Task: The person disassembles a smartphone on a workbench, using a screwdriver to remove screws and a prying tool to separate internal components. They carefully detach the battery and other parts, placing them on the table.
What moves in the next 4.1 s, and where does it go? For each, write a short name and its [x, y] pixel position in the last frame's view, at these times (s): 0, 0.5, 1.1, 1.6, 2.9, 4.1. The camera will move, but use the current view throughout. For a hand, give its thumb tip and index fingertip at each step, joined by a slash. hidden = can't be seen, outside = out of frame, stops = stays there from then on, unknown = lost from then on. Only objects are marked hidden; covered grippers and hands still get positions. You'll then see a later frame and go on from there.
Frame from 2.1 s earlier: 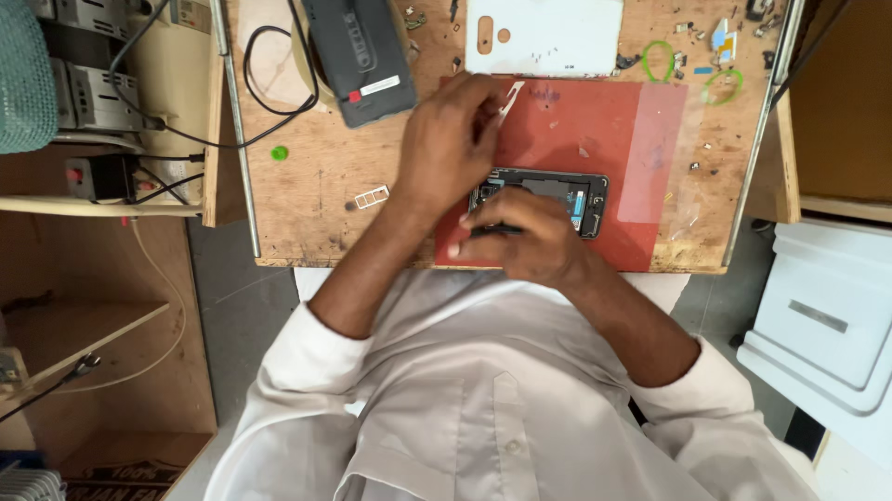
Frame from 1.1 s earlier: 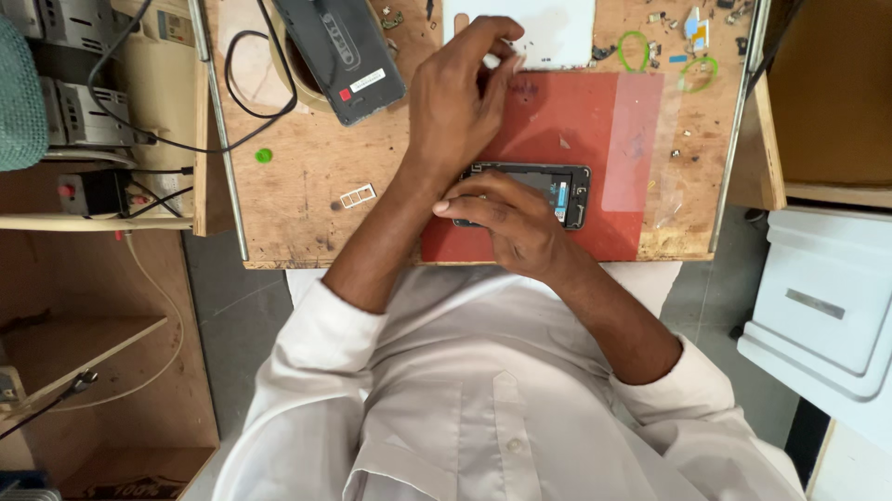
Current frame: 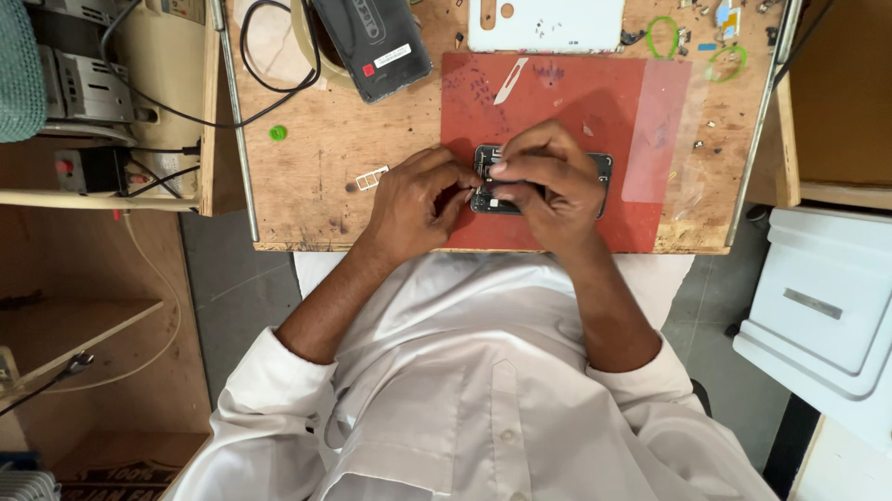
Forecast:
black and purple screwdriver: [499, 181] [497, 177] [488, 183] [526, 177] [499, 215] [499, 200]
left hand: [465, 198]/[471, 187] [465, 203]/[466, 190] [470, 206]/[470, 180] [467, 212]/[471, 189] [546, 25]/[547, 8] [481, 223]/[481, 205]
right hand: [494, 188]/[498, 165] [487, 189]/[492, 159] [480, 200]/[480, 171] [509, 189]/[524, 152] [472, 239]/[475, 232] [514, 197]/[492, 183]

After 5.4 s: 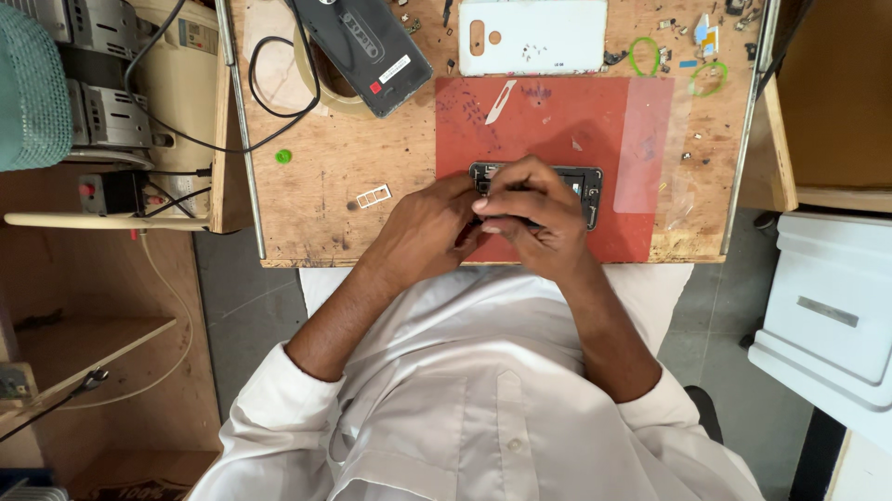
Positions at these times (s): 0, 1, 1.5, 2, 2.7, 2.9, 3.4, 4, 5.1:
black and purple screwdriver: [489, 212] [540, 180] [497, 208] [479, 236] [481, 225] [500, 212] [477, 215] [480, 209] [479, 221]
left hand: [481, 233]/[480, 209] [462, 226]/[471, 212] [436, 194]/[445, 182] [498, 119]/[508, 109] [512, 96]/[529, 60] [466, 136]/[487, 115] [460, 234]/[459, 211] [459, 233]/[459, 213] [465, 233]/[466, 210]
right hand: [480, 222]/[479, 201] [540, 183]/[556, 151] [487, 212]/[489, 191] [450, 248]/[454, 248] [489, 238]/[453, 234] [474, 220]/[459, 222] [486, 217]/[470, 206] [480, 224]/[464, 218] [470, 233]/[468, 212]

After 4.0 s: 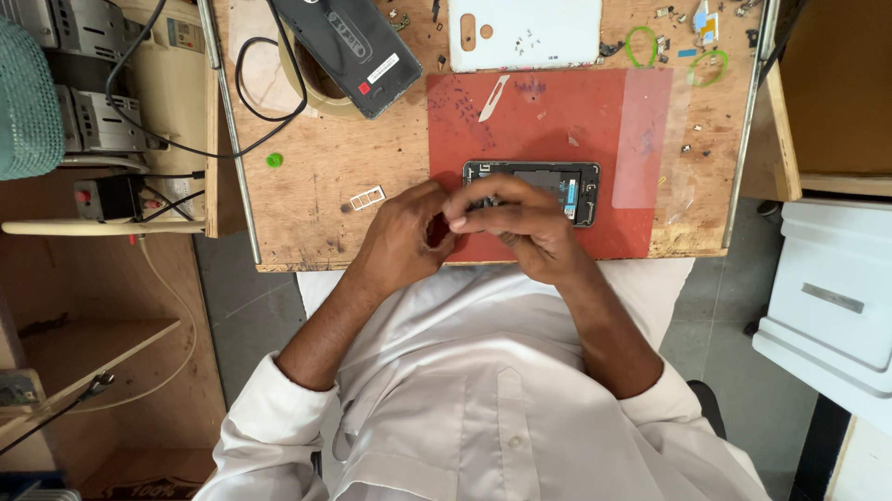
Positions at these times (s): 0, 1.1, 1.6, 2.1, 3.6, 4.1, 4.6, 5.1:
black and purple screwdriver: [474, 213] [474, 224] [474, 217] [628, 128] [644, 121] [621, 126] stops
left hand: [454, 236]/[454, 215] [460, 235]/[461, 213] [466, 234]/[455, 215] [453, 228]/[459, 217] [566, 209]/[533, 149] [552, 209]/[540, 152] [557, 224]/[544, 156] [553, 218]/[545, 195]
right hand: [474, 227]/[456, 223] [465, 236]/[461, 216] [481, 213]/[461, 209] [644, 122]/[694, 71] [636, 130]/[655, 88] [613, 143]/[632, 98] stops

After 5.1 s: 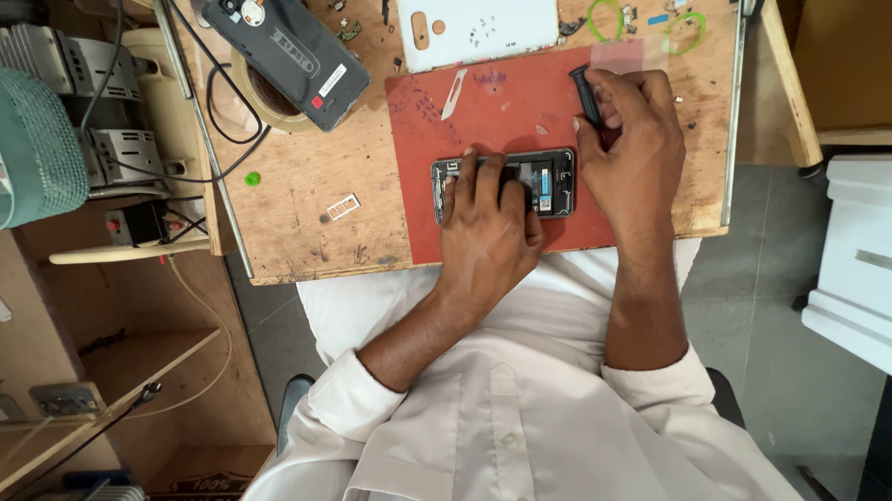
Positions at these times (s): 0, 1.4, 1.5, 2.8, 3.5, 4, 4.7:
opened black smartphone: [506, 186] [503, 190] [500, 188] [494, 190] [491, 193] [494, 194] [487, 190]
black and purple screwdriver: [591, 106] [568, 116] stops
left hand: [524, 211]/[512, 188] [486, 230]/[460, 154] [486, 230]/[458, 155] [481, 234]/[454, 159] [478, 234]/[452, 160] [464, 230]/[460, 168] [448, 225]/[441, 228]
right hand: [581, 124]/[594, 77] [509, 190]/[531, 193] [510, 177]/[526, 186] [494, 181]/[502, 136] [493, 177]/[511, 145] [499, 179]/[496, 139] [501, 180]/[482, 127]

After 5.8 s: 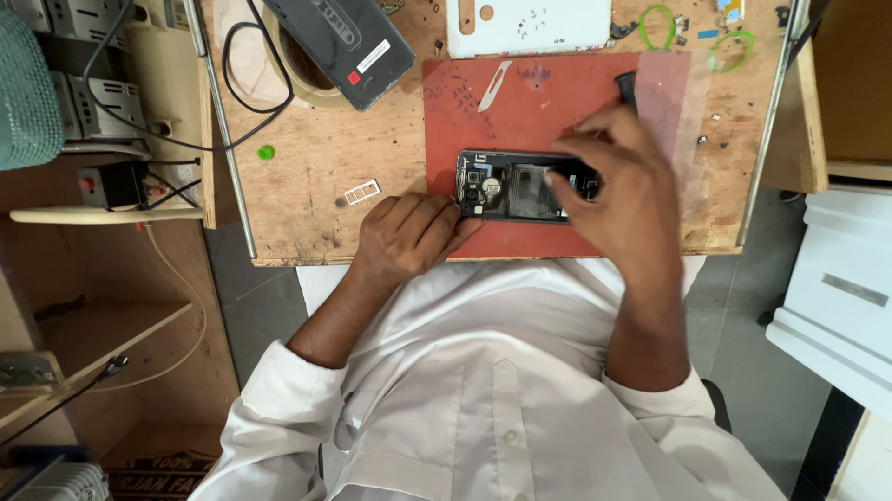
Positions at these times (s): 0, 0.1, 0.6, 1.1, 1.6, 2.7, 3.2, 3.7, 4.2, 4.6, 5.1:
opened black smartphone: [527, 186] [526, 187] [524, 185] [519, 185] [516, 175] [523, 191] [526, 200] [527, 203] [525, 202] [524, 195] [511, 198]
left hand: [473, 215]/[450, 211] [474, 214]/[450, 212] [471, 214]/[456, 210] [476, 191]/[457, 186] [477, 154]/[464, 154] [471, 163]/[467, 162] [490, 184]/[469, 182] [476, 176]/[461, 184] [475, 176]/[462, 183] [476, 172]/[469, 171] [470, 177]/[455, 181]
right hand: [552, 178]/[559, 138] [540, 194]/[557, 137] [511, 226]/[514, 152] [503, 219]/[519, 149] [489, 206]/[517, 134] [528, 204]/[544, 145] [549, 200]/[541, 175] [555, 195]/[538, 173] [553, 194]/[535, 173] [561, 185]/[548, 158] [513, 185]/[511, 155]

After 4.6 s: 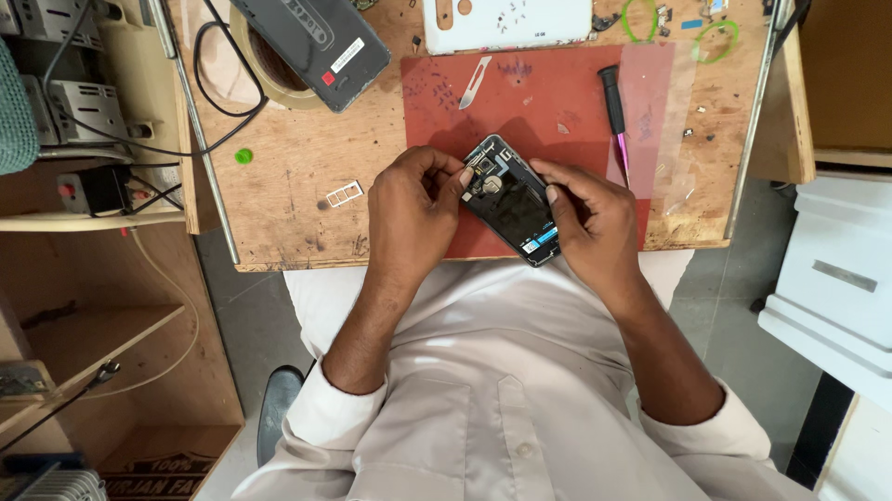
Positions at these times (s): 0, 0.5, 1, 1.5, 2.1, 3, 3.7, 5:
opened black smartphone: [514, 199] [502, 202] [499, 207] [498, 208] [503, 209] [500, 197] [519, 200] [514, 192]
left hand: [464, 176]/[457, 176] [459, 181]/[443, 185] [458, 184]/[440, 191] [460, 185]/[440, 191] [460, 188]/[441, 191] [456, 180]/[446, 175] [493, 172]/[477, 175] [487, 232]/[485, 155]
right hand: [552, 187]/[539, 160] [503, 188]/[500, 158] [486, 168]/[490, 159] [493, 164]/[499, 160] [495, 165]/[496, 152] [497, 250]/[530, 168] [492, 227]/[549, 181] [493, 220]/[542, 143]

